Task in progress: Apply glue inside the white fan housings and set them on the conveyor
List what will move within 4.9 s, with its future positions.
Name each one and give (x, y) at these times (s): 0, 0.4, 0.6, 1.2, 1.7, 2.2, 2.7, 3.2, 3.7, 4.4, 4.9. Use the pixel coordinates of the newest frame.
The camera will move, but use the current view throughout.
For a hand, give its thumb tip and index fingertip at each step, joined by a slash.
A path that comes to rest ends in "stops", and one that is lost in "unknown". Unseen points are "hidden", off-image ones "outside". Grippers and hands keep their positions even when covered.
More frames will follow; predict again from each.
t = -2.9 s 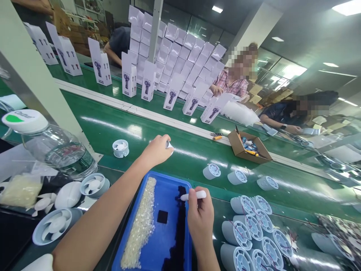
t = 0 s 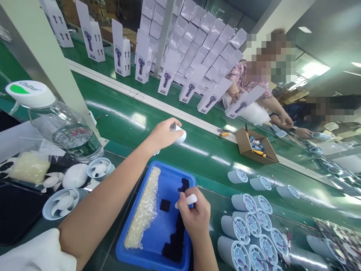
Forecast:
pale blue-white fan housing: (179, 134) (184, 134) (184, 131) (186, 130) (200, 146) (206, 151) (228, 175) (200, 136) (198, 135) (196, 133) (182, 120)
white needle-tipped applicator: (187, 201) (199, 193) (198, 192) (191, 201) (219, 185) (222, 187) (201, 194) (207, 177) (183, 189) (192, 181) (213, 175)
left hand: (183, 132)/(182, 128) (190, 126)/(187, 125) (191, 123)/(186, 122) (187, 119)/(189, 123) (204, 138)/(200, 141) (212, 146)/(205, 149) (236, 153)/(213, 170) (211, 145)/(196, 130) (180, 157)/(186, 152) (194, 129)/(191, 132) (177, 109)/(175, 114)
right hand: (182, 193)/(183, 204) (198, 185)/(197, 194) (197, 184)/(196, 194) (184, 191)/(185, 201) (221, 188)/(219, 181) (226, 190)/(219, 181) (203, 196)/(184, 189) (206, 184)/(197, 177) (184, 184)/(179, 187) (191, 181)/(186, 179) (215, 174)/(210, 170)

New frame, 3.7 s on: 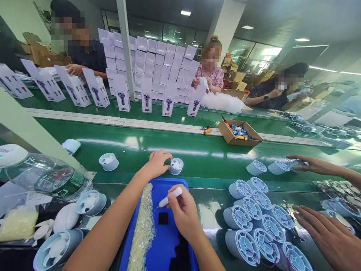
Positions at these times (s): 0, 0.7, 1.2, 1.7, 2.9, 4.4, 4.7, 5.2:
pale blue-white fan housing: (169, 144) (169, 142) (153, 135) (154, 139) (178, 159) hidden hidden (160, 143)
white needle-tipped applicator: (170, 197) (177, 187) (201, 174) (199, 177) (195, 183) (166, 203) (164, 204) (188, 188)
left hand: (168, 168)/(173, 161) (166, 140)/(165, 143) (145, 128)/(145, 133) (151, 129)/(147, 136) (179, 150)/(174, 155) (146, 168)/(154, 161) (159, 178)/(165, 160) (164, 145)/(161, 138)
right hand: (170, 192)/(168, 196) (175, 187)/(172, 186) (200, 173)/(197, 171) (197, 176)/(195, 175) (194, 185)/(193, 178) (163, 200)/(163, 203) (162, 201)/(162, 204) (185, 187)/(184, 185)

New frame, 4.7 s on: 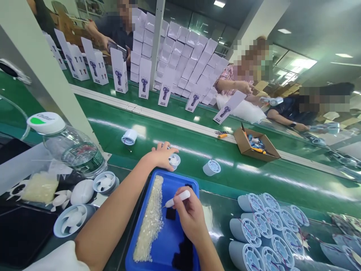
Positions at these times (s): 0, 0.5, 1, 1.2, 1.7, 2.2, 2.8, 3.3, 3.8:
pale blue-white fan housing: hidden (183, 138) (178, 130) (178, 129) (181, 137) (185, 143) (182, 142) (182, 144) (185, 149)
white needle-tipped applicator: (178, 199) (202, 188) (198, 187) (197, 187) (195, 199) (197, 192) (198, 188) (191, 193) (180, 203)
left hand: (172, 171)/(178, 155) (189, 140)/(184, 133) (181, 124)/(175, 120) (180, 123)/(176, 124) (183, 128)/(180, 133) (187, 133)/(185, 138) (185, 132)/(183, 137) (188, 135)/(184, 138) (193, 142)/(187, 145)
right hand: (176, 196)/(175, 199) (201, 187)/(199, 184) (197, 186)/(195, 184) (196, 186)/(194, 184) (192, 197)/(190, 194) (204, 186)/(197, 187) (197, 187)/(194, 186) (186, 193)/(184, 193) (180, 203)/(179, 202)

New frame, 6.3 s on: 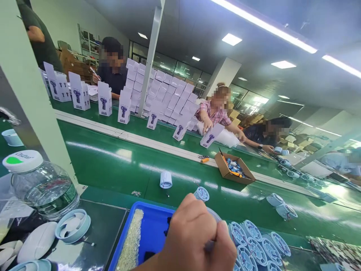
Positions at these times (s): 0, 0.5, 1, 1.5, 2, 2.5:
pale blue-white fan housing: (213, 224) (213, 223) (224, 219) (214, 207) (230, 264) outside
white needle-tipped applicator: hidden hidden hidden (198, 242) (191, 231) (184, 221)
pale blue-white fan housing: (166, 179) (166, 179) (166, 179) (166, 179) (166, 179) (197, 187)
left hand: (214, 217)/(202, 243) (210, 217)/(193, 251) (237, 228)/(223, 210) (233, 216)/(210, 195) (240, 241)/(235, 250) (200, 195)/(198, 186)

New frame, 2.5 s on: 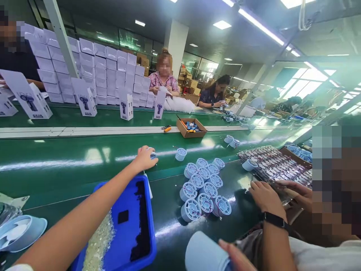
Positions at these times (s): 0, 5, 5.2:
pale blue-white fan housing: (206, 254) outside (199, 259)
right hand: (245, 191)/(238, 199) (276, 196)/(266, 197) (276, 197)/(266, 198)

